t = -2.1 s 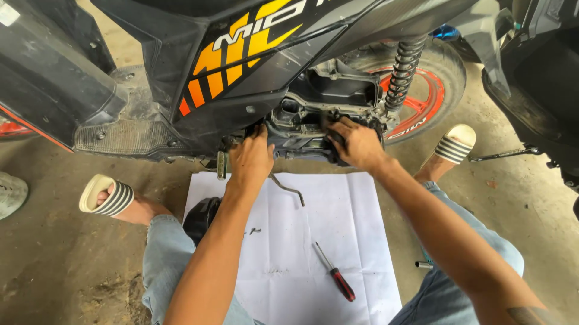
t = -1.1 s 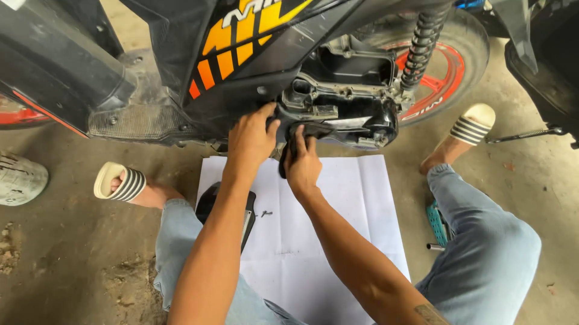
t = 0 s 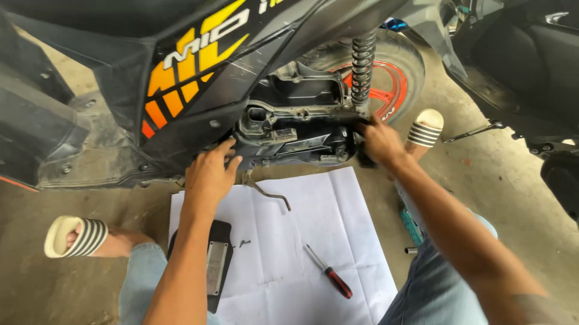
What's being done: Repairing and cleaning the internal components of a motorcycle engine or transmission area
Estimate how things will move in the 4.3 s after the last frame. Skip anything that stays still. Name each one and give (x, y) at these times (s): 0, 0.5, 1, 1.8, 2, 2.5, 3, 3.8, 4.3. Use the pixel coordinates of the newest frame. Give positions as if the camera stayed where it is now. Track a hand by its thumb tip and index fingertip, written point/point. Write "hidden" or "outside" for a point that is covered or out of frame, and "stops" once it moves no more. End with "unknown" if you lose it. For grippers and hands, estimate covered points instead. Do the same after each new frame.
black cleaning rag: (363, 137) (353, 120) (356, 162) (296, 152) (335, 154) (286, 142) (293, 145) (316, 120) (301, 139)
left hand: (237, 161)/(233, 145) (241, 167)/(239, 151) (239, 172)/(239, 156) (240, 178)/(242, 161) (237, 177)/(239, 162) (239, 171)/(242, 157) (241, 172)/(241, 159) (268, 153)/(269, 130) (274, 158)/(272, 138)
right hand: (367, 135)/(360, 131) (337, 128)/(336, 116) (377, 146)/(372, 150) (296, 168)/(292, 164) (327, 136)/(339, 136) (270, 127)/(278, 132) (277, 137)/(284, 136) (307, 93)/(308, 89) (274, 133)/(277, 126)

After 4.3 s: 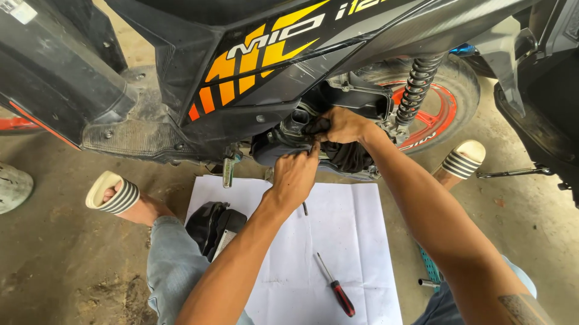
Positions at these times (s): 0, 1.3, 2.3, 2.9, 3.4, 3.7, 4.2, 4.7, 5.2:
black cleaning rag: (341, 150) (315, 165) (306, 121) (324, 111) (304, 116) (320, 151) (348, 170) (344, 140) (340, 154)
left hand: (314, 163)/(316, 144) (299, 174)/(299, 177) (287, 187)/(279, 189) (280, 189)/(271, 184) (280, 188)/(271, 181) (312, 170)/(296, 135) (303, 168)/(298, 145) (304, 167)/(298, 149) (289, 154)/(288, 147)
right hand: (316, 138)/(320, 132) (304, 131)/(309, 126) (299, 104)/(287, 79) (285, 127)/(289, 116) (307, 97)/(317, 99) (312, 153)/(316, 155) (351, 133)/(354, 133) (305, 100)/(307, 104) (309, 100)/(313, 95)

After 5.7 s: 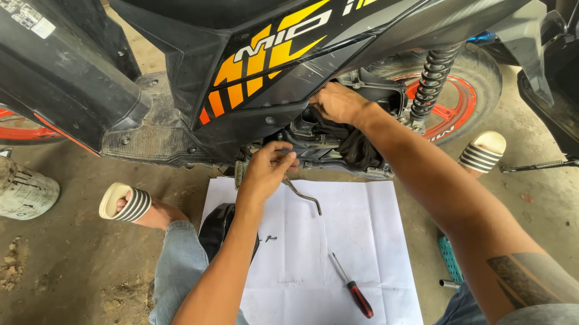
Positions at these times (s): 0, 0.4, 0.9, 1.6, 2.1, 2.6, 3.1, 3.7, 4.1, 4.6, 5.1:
black cleaning rag: (356, 146) (368, 151) (365, 149) (362, 151) (358, 152) (361, 146) (370, 139) (335, 131) (347, 133) (384, 148) (331, 143)
left hand: (294, 156)/(292, 149) (294, 155)/(292, 148) (295, 153)/(293, 146) (295, 151)/(291, 146) (294, 147)/(290, 143) (288, 147)/(284, 143) (286, 144)/(283, 139) (285, 142)/(284, 135) stops
right hand: (317, 109)/(314, 107) (364, 124)/(361, 127) (334, 128)/(333, 118) (331, 136)/(333, 127) (321, 137)/(322, 128) (331, 121)/(333, 112) (367, 139)/(367, 129) (343, 136)/(331, 128) (353, 132)/(339, 125) (370, 165)/(384, 151) (324, 158)/(313, 144)

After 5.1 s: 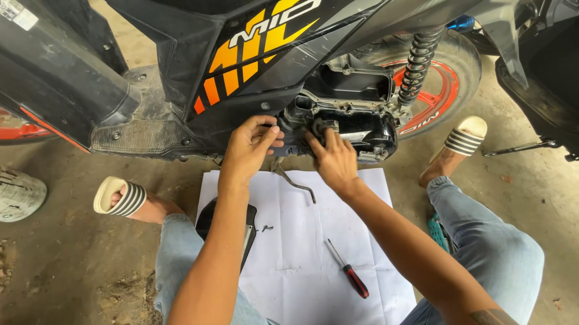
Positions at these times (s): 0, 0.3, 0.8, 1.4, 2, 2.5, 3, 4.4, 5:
black cleaning rag: (323, 132) (342, 133) (296, 148) (275, 167) (314, 169) (287, 179) (273, 173) (367, 102) (322, 95)
left hand: (276, 129)/(276, 123) (272, 127)/(272, 121) (271, 126)/(271, 121) (261, 126)/(262, 120) (255, 124)/(256, 119) (254, 122)/(254, 115) (246, 116)/(246, 105) (286, 132)/(287, 124) (280, 128)/(281, 120)
right hand: (317, 148)/(306, 134) (334, 142)/(332, 130) (291, 156)/(288, 145) (275, 146)/(281, 129) (293, 136)/(299, 137) (266, 162)/(287, 133) (258, 151)/(276, 126) (364, 116)/(367, 114) (327, 117)/(327, 92)

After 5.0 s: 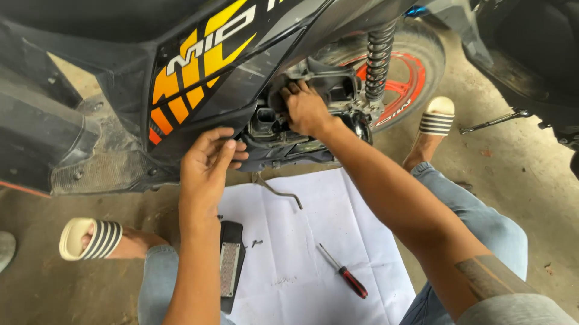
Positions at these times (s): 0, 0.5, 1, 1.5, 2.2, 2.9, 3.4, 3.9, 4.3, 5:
black cleaning rag: (282, 96) (266, 121) (258, 131) (283, 120) (281, 115) (292, 119) (287, 123) (284, 93) (383, 134) (278, 102)
left hand: (232, 143)/(233, 134) (229, 147)/(230, 137) (218, 149)/(216, 136) (213, 151)/(212, 139) (208, 142)/(209, 132) (214, 139)/(215, 128) (213, 145)/(212, 132) (211, 142)/(211, 131) (207, 148)/(209, 137) (237, 139)/(243, 149)
right hand: (291, 118)/(286, 92) (262, 102)/(269, 101) (258, 110)/(260, 95) (275, 97)/(278, 96) (276, 97)/(279, 94) (284, 106)/(287, 104) (286, 111)/(266, 103) (291, 97)/(294, 99) (360, 115)/(368, 117) (284, 126)/(281, 129)

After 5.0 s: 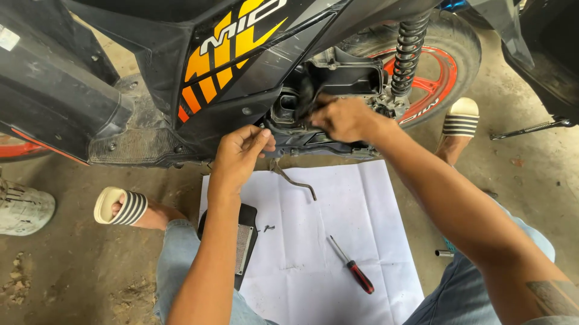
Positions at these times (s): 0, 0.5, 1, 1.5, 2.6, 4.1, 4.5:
black cleaning rag: (309, 97) (333, 98) (384, 119) (392, 147) (305, 160) (328, 162) (291, 192)
left hand: (267, 132)/(271, 142) (268, 135)/(271, 138) (310, 134)/(310, 128) (306, 122)/(309, 122) (332, 127)/(335, 122) (325, 124)/(337, 115) (326, 123)/(337, 114)
right hand: (313, 122)/(310, 126) (324, 121)/(321, 117) (372, 126)/(371, 121) (378, 146)/(389, 123) (291, 164)/(301, 160) (294, 160)/(301, 126) (279, 165)/(298, 128)

